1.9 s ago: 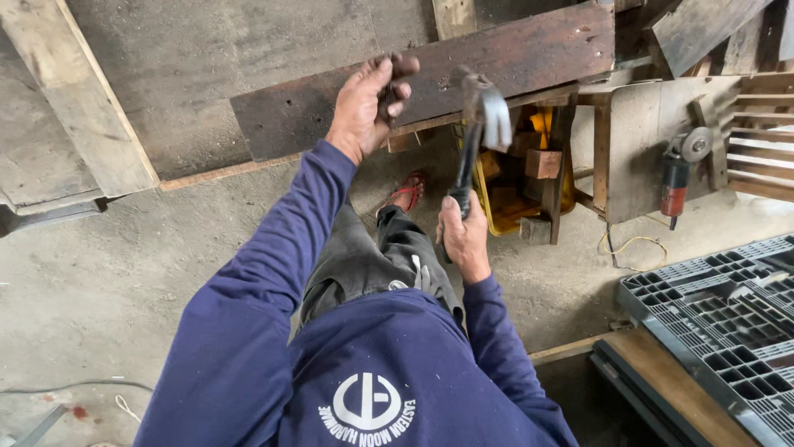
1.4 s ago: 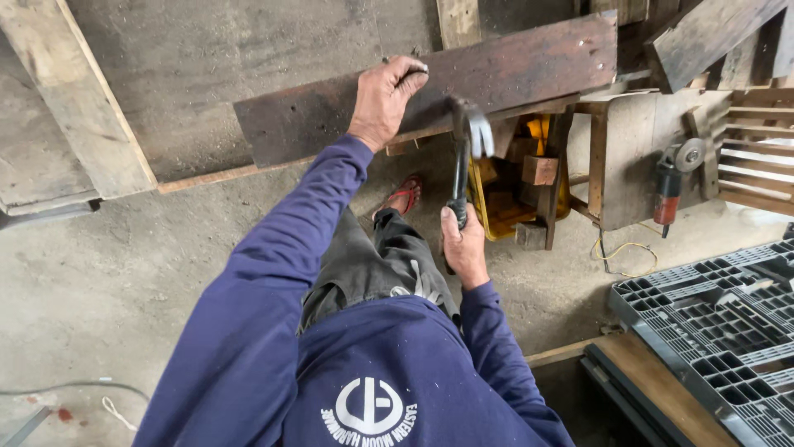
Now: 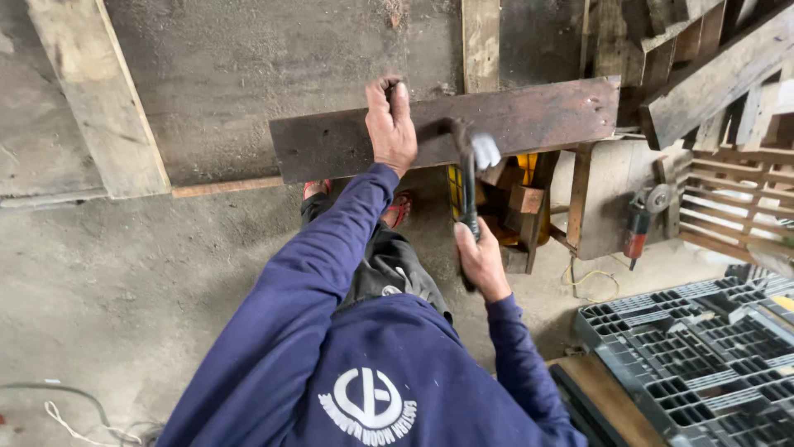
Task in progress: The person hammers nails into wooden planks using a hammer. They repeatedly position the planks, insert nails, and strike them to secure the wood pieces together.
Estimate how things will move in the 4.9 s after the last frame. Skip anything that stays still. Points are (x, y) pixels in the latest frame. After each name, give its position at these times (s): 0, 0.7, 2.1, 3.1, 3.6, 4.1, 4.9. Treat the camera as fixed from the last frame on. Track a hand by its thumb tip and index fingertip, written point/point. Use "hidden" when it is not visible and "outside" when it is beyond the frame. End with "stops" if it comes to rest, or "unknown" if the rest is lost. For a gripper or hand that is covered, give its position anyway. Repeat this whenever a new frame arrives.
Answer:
claw hammer with black grip: (469, 186) (460, 185) (415, 191) (420, 113) stops
dark reddish-brown plank: (447, 129) (447, 129) (405, 114) (409, 111) (409, 116) (403, 121) (414, 114)
bunch of dark nails: (391, 87) hidden hidden hidden hidden hidden (260, 160)
left hand: (400, 87)/(397, 80) (388, 79)/(393, 72) (245, 148)/(254, 144) (252, 142)/(257, 132) (264, 158)/(242, 122) (277, 191)/(253, 100) (272, 162)/(266, 158)
right hand: (463, 223)/(466, 229) (444, 229)/(442, 233) (396, 240)/(407, 240) (350, 161)/(331, 156) (353, 174)/(337, 160) (353, 174)/(333, 162) (354, 176)/(331, 170)

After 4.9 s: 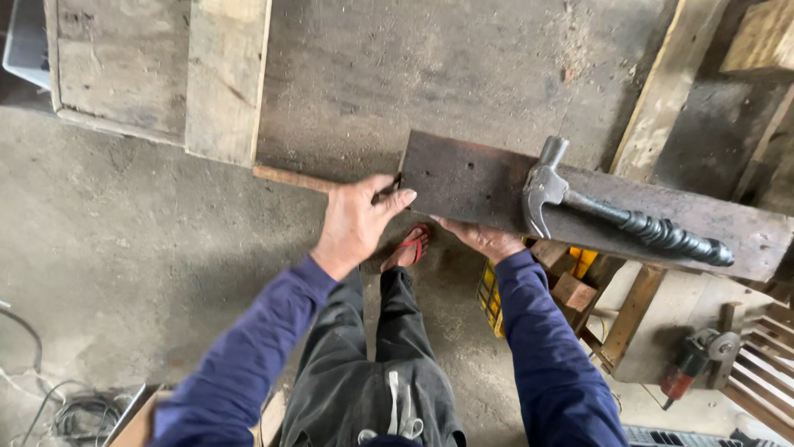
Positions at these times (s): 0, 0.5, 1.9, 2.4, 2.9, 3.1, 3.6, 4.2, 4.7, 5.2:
claw hammer with black grip: (608, 214) (608, 214) (608, 214) (608, 214) (602, 233) (554, 244) (470, 276) (457, 280) (459, 288) (449, 298)
dark reddish-brown plank: (589, 209) (589, 205) (601, 226) stops
bunch of dark nails: (392, 186) (391, 199) hidden (373, 252) (397, 231) (401, 212) (442, 173) hidden hidden hidden
single steel nail: hidden hidden hidden hidden hidden hidden (462, 176) (466, 206) (465, 207) (451, 203)
left hand: (409, 197)/(396, 184) (410, 196)/(400, 173) (355, 187)/(368, 198) (363, 222)/(378, 222) (410, 184)/(415, 197) (433, 176)/(432, 191) (465, 190)/(461, 172) (464, 210)/(470, 200) (457, 214)/(465, 206) (407, 119)/(391, 106)
right hand: (450, 219)/(433, 207) (445, 219)/(434, 207) (448, 228)/(458, 207) (607, 238)/(640, 203) (610, 259)/(643, 254) (550, 296)/(562, 309) (418, 313)/(417, 318) (411, 312)/(412, 322) (414, 338)/(417, 344) (411, 344)/(409, 345)

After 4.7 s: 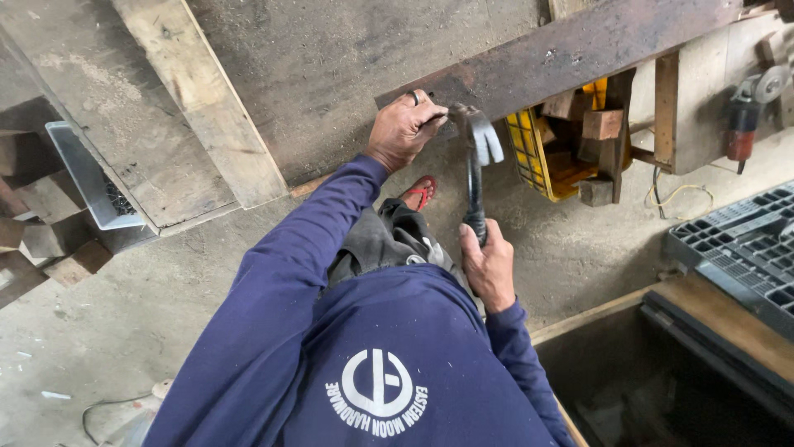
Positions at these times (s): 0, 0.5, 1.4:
claw hammer with black grip: (475, 174) (470, 184) (460, 197)
left hand: (442, 123)/(445, 113) (366, 78)/(351, 77) (356, 72)/(353, 89)

